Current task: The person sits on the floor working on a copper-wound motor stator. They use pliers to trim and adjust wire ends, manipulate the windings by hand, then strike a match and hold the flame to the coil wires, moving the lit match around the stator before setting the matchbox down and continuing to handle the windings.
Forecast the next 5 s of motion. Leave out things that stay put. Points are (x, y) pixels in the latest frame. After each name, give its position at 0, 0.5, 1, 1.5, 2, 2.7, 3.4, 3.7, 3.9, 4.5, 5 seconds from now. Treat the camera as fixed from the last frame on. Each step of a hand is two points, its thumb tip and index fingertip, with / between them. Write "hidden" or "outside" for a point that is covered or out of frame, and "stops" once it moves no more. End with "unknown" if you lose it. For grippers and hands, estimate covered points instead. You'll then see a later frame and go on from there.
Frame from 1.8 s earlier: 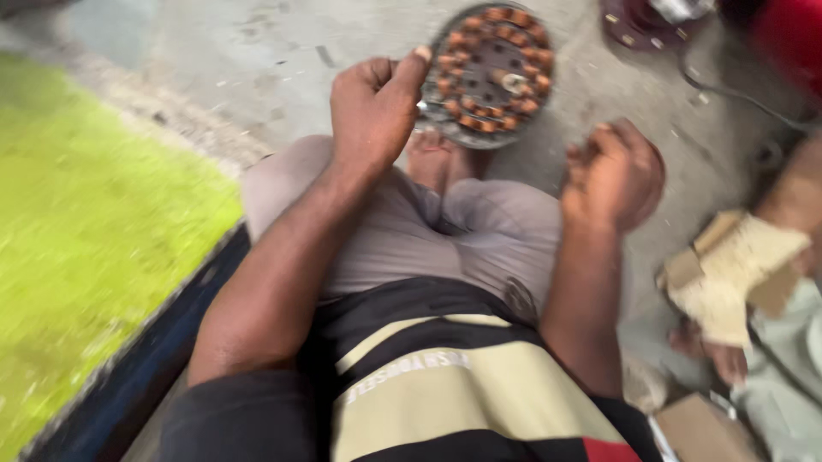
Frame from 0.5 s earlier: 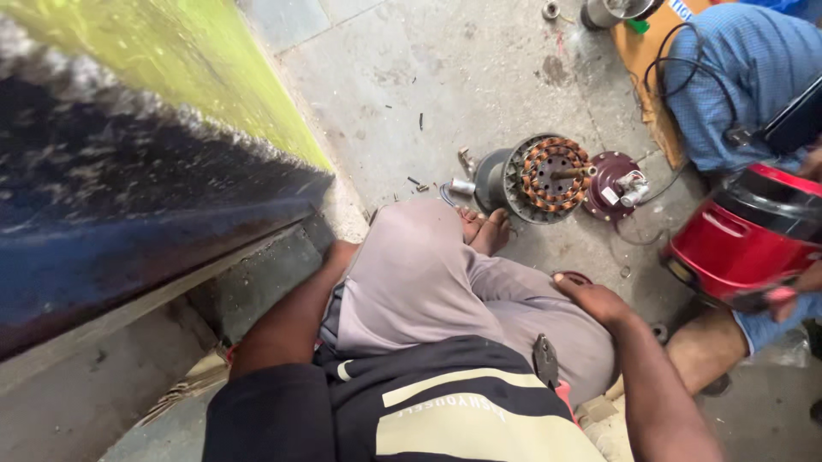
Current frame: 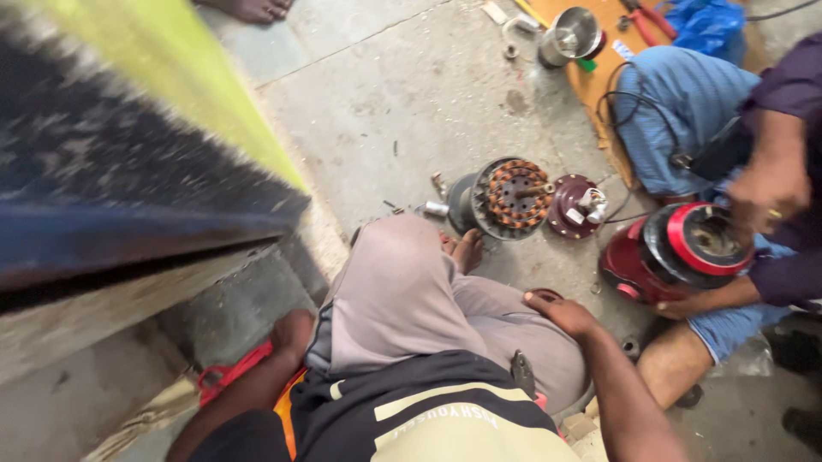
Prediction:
copper-wound motor stator: (516, 195) (516, 195) (516, 195) (516, 195) (516, 195) (516, 195) (507, 202) (502, 205) (498, 208) (493, 211) (501, 208)
left hand: (320, 315)/(313, 319) (314, 356)/(312, 355) (340, 329)/(330, 354) (441, 169)/(384, 152) (443, 204)/(402, 201) (440, 196)/(425, 177) (498, 97)/(473, 107) (479, 171)/(454, 186) (506, 86)/(469, 71) (475, 151)/(451, 146) (470, 207)/(450, 195)
right hand: (523, 295)/(528, 303) (522, 306)/(532, 320) (540, 294)/(540, 313) unknown

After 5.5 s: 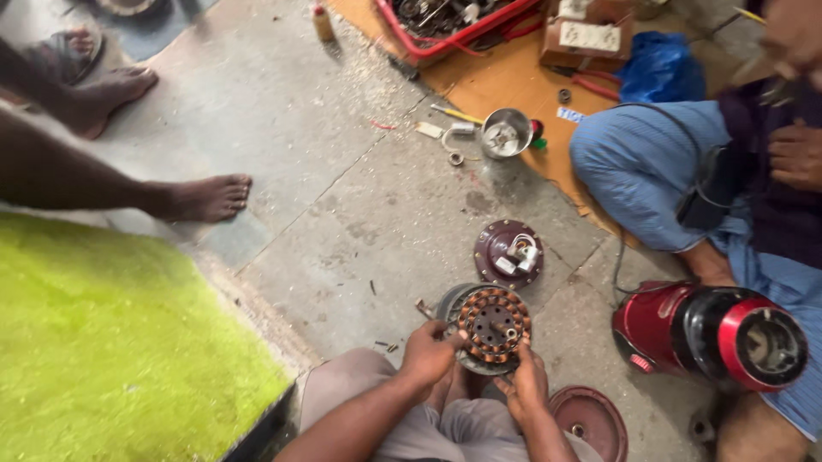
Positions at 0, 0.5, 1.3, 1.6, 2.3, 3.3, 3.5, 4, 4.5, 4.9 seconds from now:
small printed matchbox: hidden hidden hidden hidden hidden hidden hidden (408, 281) (434, 335) (423, 332)
left hand: (461, 333)/(447, 326) (381, 315)/(381, 309) (322, 334)/(323, 334) (322, 335)/(321, 332) (419, 393)/(418, 377) (390, 399)/(376, 409) (386, 384)/(370, 396) (413, 303)/(400, 258) (439, 336)/(426, 315) (428, 326)/(416, 322)
right hand: (525, 335)/(513, 335) (623, 426)/(623, 410) outside outside outside outside outside outside (493, 333)/(508, 319) (496, 335)/(507, 317)

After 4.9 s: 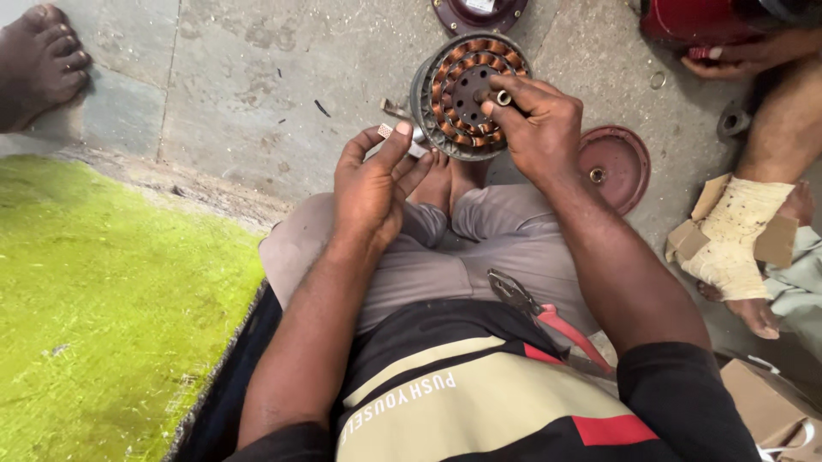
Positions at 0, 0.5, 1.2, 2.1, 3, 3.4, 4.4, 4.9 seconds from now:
small printed matchbox: (399, 139) (431, 155) (457, 177) (446, 202) (463, 163) (469, 160) (467, 157) (408, 115)
matchstick: hidden hidden hidden hidden hidden (489, 198) (494, 153) (529, 115)
left hand: (402, 130)/(388, 131) (425, 137)/(414, 150) (451, 159)/(443, 163) (451, 194)/(438, 175) (465, 206)/(455, 125) (460, 204)/(469, 114) (461, 178)/(455, 150) (421, 133)/(422, 117)
right hand: (489, 108)/(497, 80) (525, 168)/(527, 150) (480, 203)/(479, 185) (461, 212)/(454, 201) (490, 190)/(484, 172) (512, 203)/(511, 191) (513, 158)/(509, 144) (539, 114)/(540, 98)

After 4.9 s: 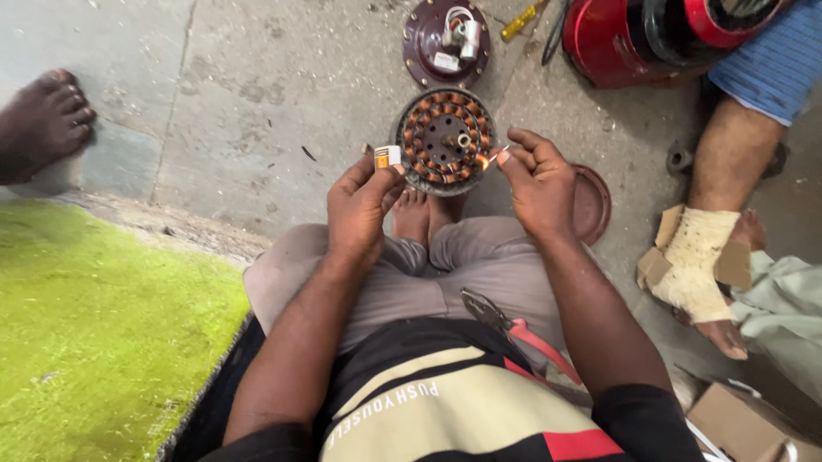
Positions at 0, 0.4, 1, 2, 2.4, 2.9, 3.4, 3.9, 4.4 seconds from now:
small printed matchbox: (387, 158) (386, 133) (417, 119) (428, 128) stops
matchstick: (496, 155) (457, 151) (443, 162) stops
left hand: (399, 173)/(400, 159) (397, 140)/(404, 144) (427, 125)/(411, 115) (441, 136)/(424, 119) stops
right hand: (504, 155)/(505, 141) (469, 153)/(470, 143) (454, 160)/(456, 153) (454, 162)/(454, 155) stops

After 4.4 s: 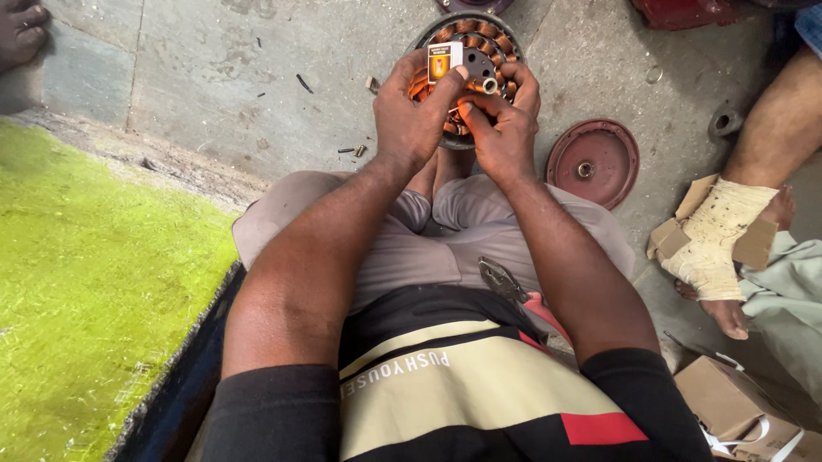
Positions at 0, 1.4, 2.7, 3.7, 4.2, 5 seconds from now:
matchstick: (453, 109) (455, 111) (457, 111) (457, 110) (457, 110) (492, 136)
right hand: (466, 111)/(466, 101) (467, 110)/(467, 100) (468, 109)/(467, 102) (468, 110)/(466, 101) (468, 110)/(467, 102) (504, 131)/(503, 130)

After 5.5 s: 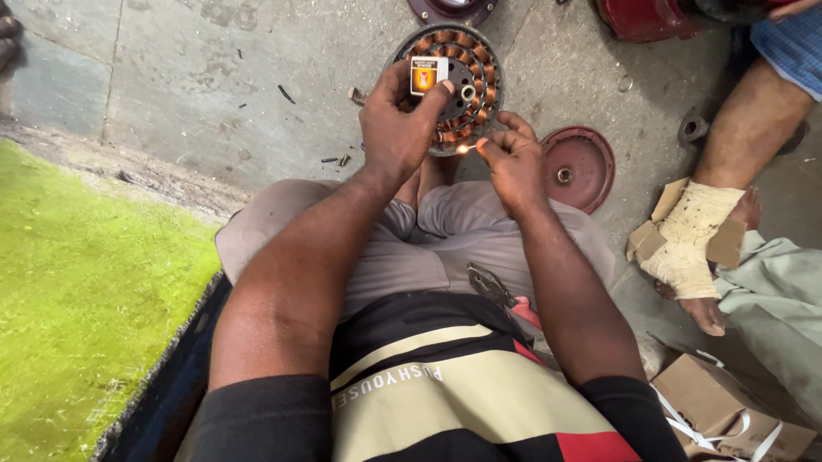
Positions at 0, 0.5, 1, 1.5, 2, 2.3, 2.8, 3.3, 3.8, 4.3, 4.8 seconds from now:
matchstick: (471, 146) (471, 148) (473, 149) (474, 150) (471, 148) (471, 146) (474, 149) (474, 152) (490, 124) stops
right hand: (480, 141)/(480, 145) (481, 142)/(482, 146) (483, 143)/(482, 145) (483, 144)/(482, 144) (478, 140)/(477, 142) (479, 138)/(480, 141) (481, 141)/(479, 142) (483, 144)/(480, 143) (502, 116)/(496, 120) (501, 117)/(496, 116) (500, 114)/(493, 113)

